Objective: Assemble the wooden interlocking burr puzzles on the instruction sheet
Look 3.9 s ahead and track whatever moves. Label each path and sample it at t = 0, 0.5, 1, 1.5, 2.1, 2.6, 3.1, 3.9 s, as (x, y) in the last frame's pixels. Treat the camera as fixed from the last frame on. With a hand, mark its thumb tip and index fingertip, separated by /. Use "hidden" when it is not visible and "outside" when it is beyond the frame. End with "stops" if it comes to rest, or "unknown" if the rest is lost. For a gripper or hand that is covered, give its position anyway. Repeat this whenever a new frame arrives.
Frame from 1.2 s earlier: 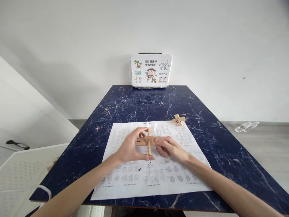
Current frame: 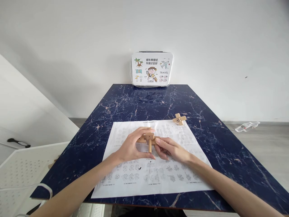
short notched wooden puzzle piece: (149, 137) (149, 142) (143, 139) (136, 134) (128, 130) stops
flat notched wooden puzzle bar: (153, 141) (155, 139) (155, 127) (152, 132) (154, 139) (155, 141) (152, 139) (154, 137)
slotted wooden puzzle crosspiece: (150, 143) (151, 134) (157, 128) (153, 133) (150, 138) (151, 141) (157, 141) (162, 141)
left hand: (157, 162)/(156, 133) (155, 154)/(156, 143) (149, 138)/(150, 139) (132, 124)/(132, 128) (147, 132)/(147, 136) (147, 134)/(147, 137) (147, 133)/(147, 139) (148, 133)/(148, 140)
right hand: (156, 139)/(161, 153) (156, 135)/(159, 148) (163, 126)/(166, 139) (161, 131)/(163, 143) (157, 135)/(160, 145) (161, 144)/(149, 132) (161, 140)/(153, 135) (162, 137)/(155, 134)

